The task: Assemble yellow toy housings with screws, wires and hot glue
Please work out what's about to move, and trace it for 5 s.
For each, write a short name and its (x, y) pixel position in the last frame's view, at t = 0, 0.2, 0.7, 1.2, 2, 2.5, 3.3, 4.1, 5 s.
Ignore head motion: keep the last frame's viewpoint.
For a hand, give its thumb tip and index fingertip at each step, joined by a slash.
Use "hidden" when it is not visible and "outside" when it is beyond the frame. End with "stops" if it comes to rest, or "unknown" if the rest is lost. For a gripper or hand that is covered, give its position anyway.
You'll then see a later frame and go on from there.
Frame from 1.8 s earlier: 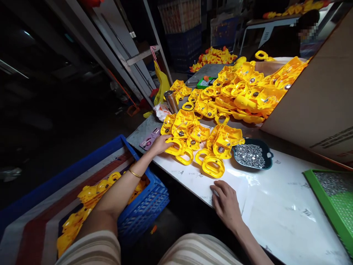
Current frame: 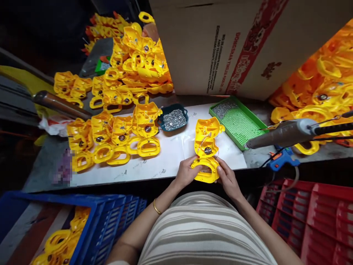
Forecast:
yellow toy housing with handle: (207, 149) (214, 145) stops
yellow toy housing with handle: (205, 151) (196, 144) (193, 147) stops
left hand: (200, 165)/(203, 161) (194, 162)/(194, 160) (188, 160)/(187, 153) (201, 155)/(203, 152) (220, 149)/(214, 149) (220, 148)/(215, 150) (213, 152)/(212, 143) (209, 151)/(210, 145) (214, 150)/(211, 148)
right hand: (217, 166)/(212, 157) (224, 162)/(219, 154) (239, 160)/(234, 155) (222, 148)/(222, 148) (222, 147)/(220, 142) (221, 152)/(219, 147) (217, 147)/(216, 145) (214, 150)/(213, 148) (217, 149)/(215, 150)

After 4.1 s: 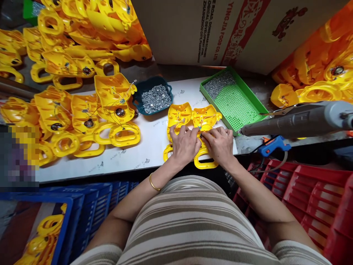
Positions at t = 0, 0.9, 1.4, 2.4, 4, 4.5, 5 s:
left hand: (198, 138)/(199, 131) (203, 137)/(200, 134) (203, 137)/(199, 134) (203, 172)/(204, 154) unknown
right hand: (203, 137)/(203, 135) (207, 136)/(205, 137) (226, 148)/(224, 143) (209, 145)/(208, 144) unknown

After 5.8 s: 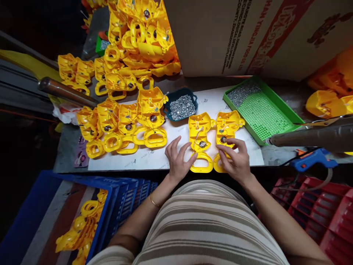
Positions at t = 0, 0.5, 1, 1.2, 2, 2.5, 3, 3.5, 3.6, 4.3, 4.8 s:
left hand: (196, 155)/(191, 145) (196, 145)/(195, 141) (192, 142)/(192, 137) (190, 142)/(191, 136) (186, 143)/(191, 137) (196, 141)/(194, 140) (195, 142)/(194, 140) (191, 140)/(190, 133) (191, 141)/(189, 131) (196, 145)/(191, 127) (199, 144)/(191, 124)
right hand: (222, 152)/(217, 146) (204, 144)/(204, 143) (208, 141)/(208, 140) (208, 140)/(208, 139) (205, 141)/(205, 139) (200, 147)/(197, 146) (198, 145)/(195, 141) (201, 144)/(201, 140) stops

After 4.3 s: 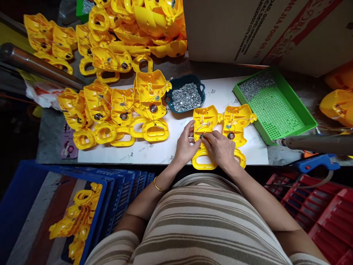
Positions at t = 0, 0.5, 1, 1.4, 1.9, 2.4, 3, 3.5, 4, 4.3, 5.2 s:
left hand: (200, 141)/(195, 120) (203, 140)/(196, 118) (199, 139)/(187, 120) (194, 145)/(193, 142) (204, 147)/(201, 136) (202, 156)/(195, 150) (202, 157)/(198, 154) (199, 155)/(195, 153) (219, 151)/(218, 147) (233, 147)/(235, 142) (230, 153)/(228, 148)
right hand: (204, 139)/(204, 136) (207, 139)/(206, 137) (209, 140)/(206, 135) (209, 148)/(204, 144) (201, 148)/(199, 147) (211, 145)/(209, 145) (208, 152)/(205, 148) (218, 156)/(213, 147) (239, 148)/(235, 142) (238, 150)/(232, 144) (252, 136)/(247, 131)

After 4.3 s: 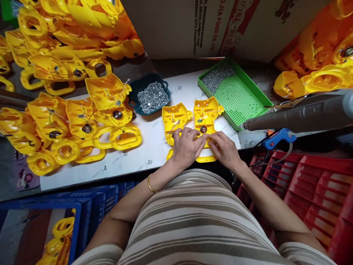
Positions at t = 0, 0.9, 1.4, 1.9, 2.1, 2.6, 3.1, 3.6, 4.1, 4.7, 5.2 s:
yellow toy housing with handle: (206, 129) (206, 129) (206, 129) (206, 129) (206, 129) (206, 129) (208, 134) (204, 139) (204, 140) (201, 141) (201, 143)
left hand: (204, 140)/(206, 135) (203, 146)/(201, 142) (198, 133)/(196, 129) (197, 135)/(198, 130) (205, 131)/(199, 123) (202, 124)/(202, 127) (204, 128)/(206, 114) (207, 125)/(211, 121) (208, 127)/(213, 122) (206, 124)/(205, 121) (205, 129)/(205, 126)
right hand: (211, 142)/(205, 137) (218, 126)/(214, 122) (206, 127)/(204, 126) (204, 125)/(203, 123) (205, 122)/(203, 121) (209, 123)/(209, 121) (211, 124)/(209, 124) (213, 126)/(214, 129) (212, 124)/(212, 127) (214, 128)/(212, 127) (211, 130)/(208, 126)

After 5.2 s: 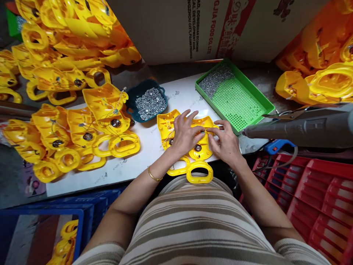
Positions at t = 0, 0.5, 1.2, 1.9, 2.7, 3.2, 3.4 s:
gray electric screwdriver: (302, 126) (302, 126) (302, 126) (315, 116) (335, 92) (333, 94) (326, 92)
right hand: (210, 136)/(207, 131) (209, 134)/(207, 131) (212, 141)/(211, 130) (259, 125)/(264, 111) (280, 94)/(273, 97) (283, 95)/(269, 101) (277, 95)/(274, 95)

